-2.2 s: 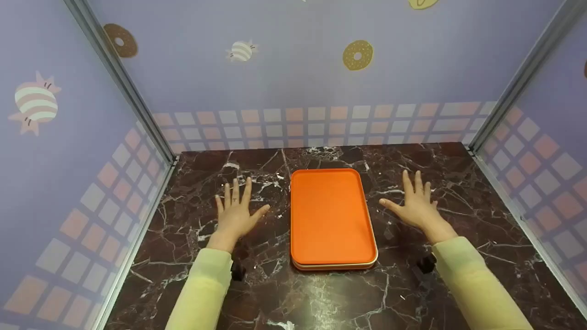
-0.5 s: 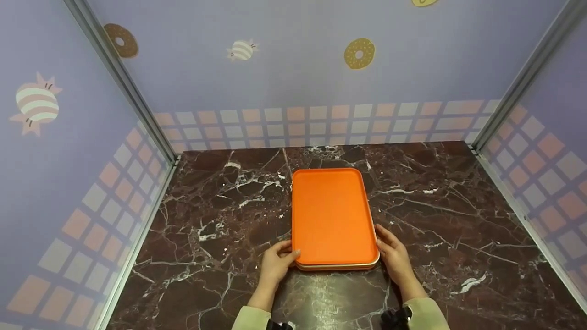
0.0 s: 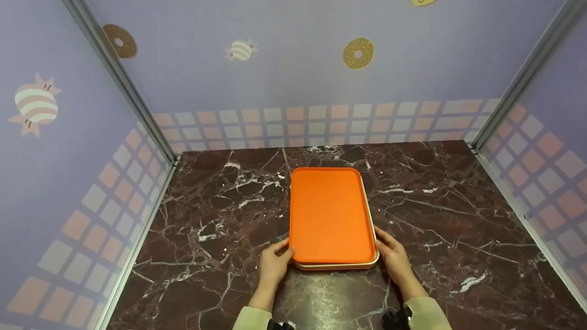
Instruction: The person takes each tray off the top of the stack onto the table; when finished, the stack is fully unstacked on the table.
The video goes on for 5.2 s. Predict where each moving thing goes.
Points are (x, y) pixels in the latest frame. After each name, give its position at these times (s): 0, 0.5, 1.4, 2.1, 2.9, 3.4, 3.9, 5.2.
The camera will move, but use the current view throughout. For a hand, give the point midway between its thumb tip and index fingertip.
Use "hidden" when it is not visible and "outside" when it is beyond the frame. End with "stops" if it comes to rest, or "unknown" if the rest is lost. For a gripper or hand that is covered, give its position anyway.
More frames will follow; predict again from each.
red-orange plastic tray: (330, 214) (321, 213) (312, 211) (290, 209) (233, 206) (203, 211) (184, 215) (180, 218)
left hand: (289, 239) (277, 234) (270, 234) (243, 232) (190, 239) (157, 243) (134, 247) (128, 256)

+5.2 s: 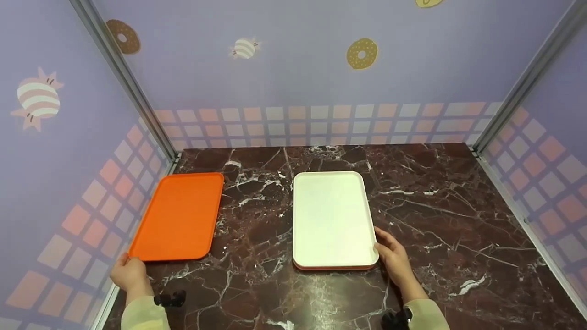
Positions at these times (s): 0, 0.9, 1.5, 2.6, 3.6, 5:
white plastic tray: (333, 217) (333, 217) (333, 217) (333, 217) (333, 217) (315, 226)
left hand: (128, 252) (123, 261) (147, 257) (264, 238) (293, 242) (269, 240)

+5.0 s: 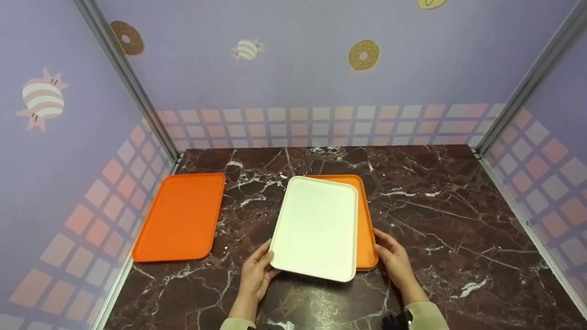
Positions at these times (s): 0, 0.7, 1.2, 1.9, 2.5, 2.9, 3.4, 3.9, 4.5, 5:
white plastic tray: (316, 226) (281, 213) (252, 209) stops
left hand: (270, 241) (238, 237) (210, 234) (211, 230) (212, 232) (212, 232) (212, 232) (213, 227) (229, 223) (255, 221)

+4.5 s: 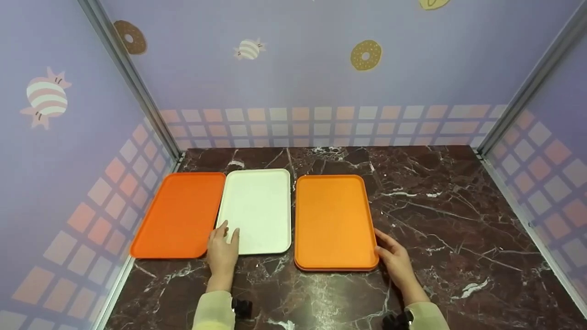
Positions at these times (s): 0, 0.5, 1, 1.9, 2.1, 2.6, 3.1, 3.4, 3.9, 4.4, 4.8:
left hand: (230, 222) (256, 220) (287, 234) (295, 245) (294, 243) (293, 237) stops
right hand: (370, 233) (370, 234) (370, 233) (367, 233) (366, 229) (364, 222) (363, 223) (363, 223) (363, 223) (364, 227) (365, 228)

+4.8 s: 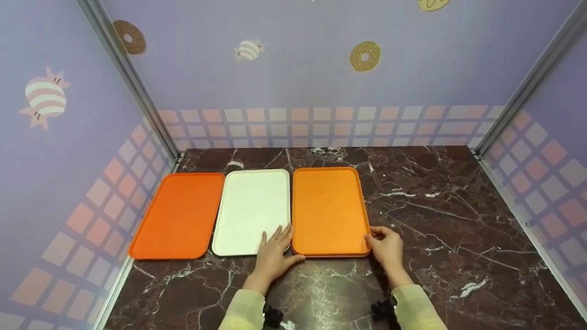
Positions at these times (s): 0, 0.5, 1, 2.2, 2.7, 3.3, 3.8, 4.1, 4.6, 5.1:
light orange plastic tray: (329, 210) (333, 210) (338, 213) (375, 203) (401, 205) (407, 209) (403, 207) stops
right hand: (365, 228) (370, 225) (376, 227) (413, 221) (440, 226) (447, 228) (441, 222) stops

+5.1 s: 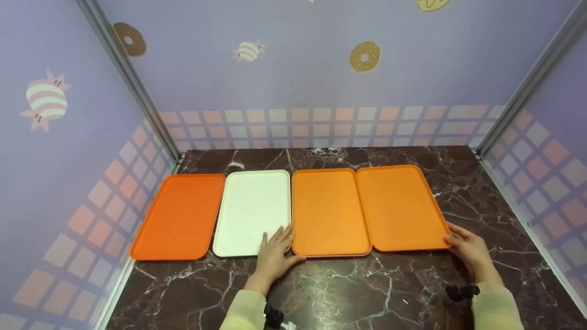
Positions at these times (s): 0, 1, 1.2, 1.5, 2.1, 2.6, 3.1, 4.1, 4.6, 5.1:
right hand: (439, 224) (441, 226) (442, 224) (442, 219) (411, 218) (384, 220) (367, 225) (365, 225) (362, 229) (364, 230)

